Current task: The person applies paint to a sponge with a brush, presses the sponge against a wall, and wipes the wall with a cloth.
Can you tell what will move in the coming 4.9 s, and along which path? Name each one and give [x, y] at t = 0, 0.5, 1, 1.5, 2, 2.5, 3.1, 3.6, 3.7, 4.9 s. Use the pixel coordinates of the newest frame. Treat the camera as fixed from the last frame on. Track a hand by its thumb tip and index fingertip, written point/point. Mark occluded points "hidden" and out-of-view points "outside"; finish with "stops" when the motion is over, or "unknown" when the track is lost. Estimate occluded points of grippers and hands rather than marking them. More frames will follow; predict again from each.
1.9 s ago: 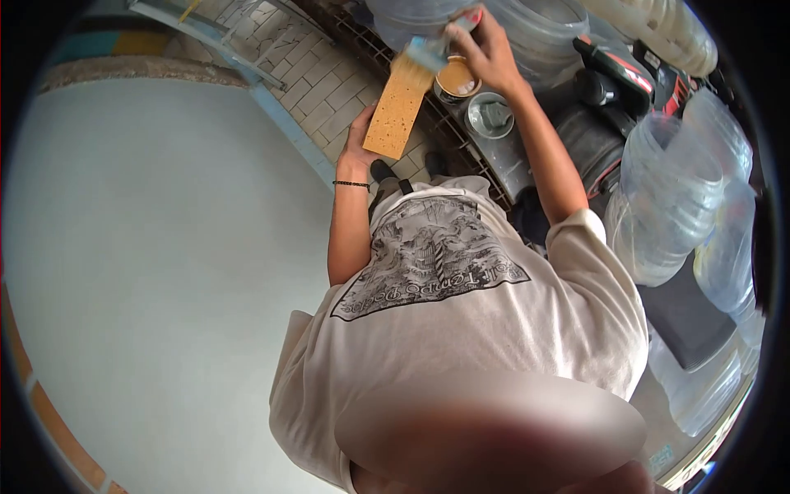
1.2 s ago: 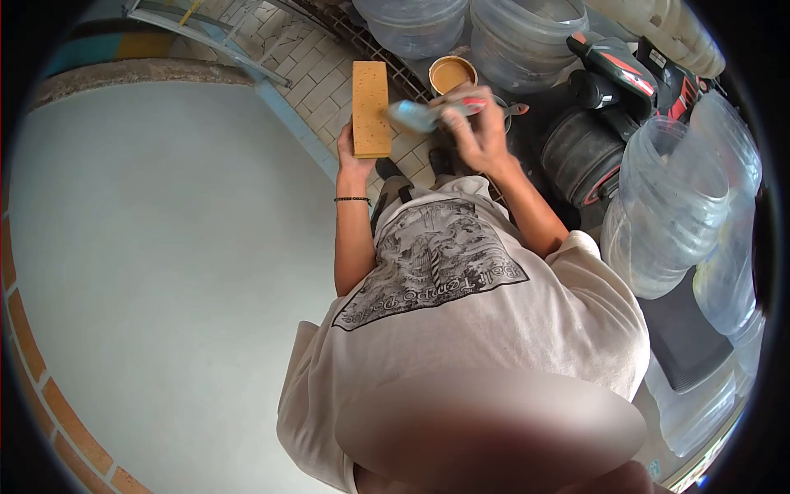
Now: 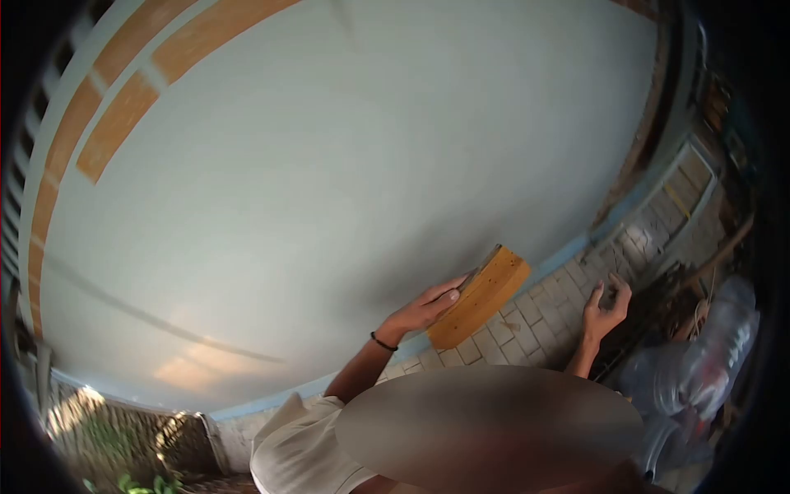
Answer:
orange sponge block with dark gray backing: [480, 298] [485, 259] [284, 258] [175, 225] [170, 234] [172, 228] [173, 221] [175, 217] [175, 217] [168, 218]
left hand: [458, 291]/[470, 273] [472, 280]/[484, 258] [276, 293]/[290, 269] [166, 262]/[170, 248] [167, 248]/[167, 237] [171, 241]/[172, 231] [170, 238]/[169, 224] [173, 234]/[173, 223] [173, 233]/[173, 223] [171, 240]/[167, 233]
right hand: [604, 283]/[612, 276] [540, 241]/[536, 221] [366, 219]/[341, 209] [226, 220]/[167, 226] [219, 207]/[165, 201] [220, 200]/[169, 186] [221, 196]/[173, 180] [222, 193]/[175, 176] [222, 193]/[176, 174] [205, 207]/[185, 222]

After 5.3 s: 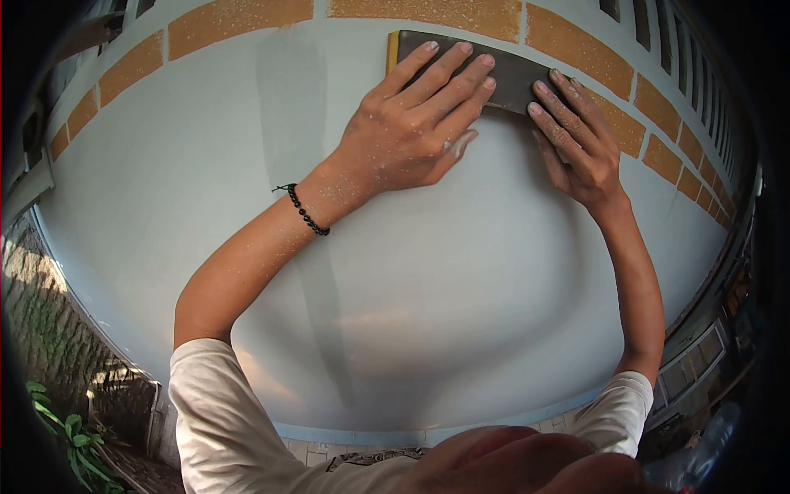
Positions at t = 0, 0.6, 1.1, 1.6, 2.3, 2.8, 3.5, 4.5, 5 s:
orange sponge block with dark gray backing: [486, 74] [501, 81] [506, 82] [507, 84] [511, 85] [502, 85] [497, 74] [554, 118] [455, 373]
left hand: [458, 129]/[488, 88] [481, 152]/[501, 87] [482, 149]/[514, 91] [485, 154]/[513, 91] [486, 165]/[509, 83] [482, 161]/[502, 84] [471, 156]/[495, 71] [466, 92]/[592, 76] [394, 403]/[440, 392]
right hand: [545, 129]/[528, 105] [495, 151]/[524, 81] [492, 150]/[525, 79] [489, 157]/[525, 79] [493, 164]/[533, 76] [488, 156]/[518, 83] [497, 144]/[510, 76] [612, 157]/[607, 95] [500, 390]/[487, 378]

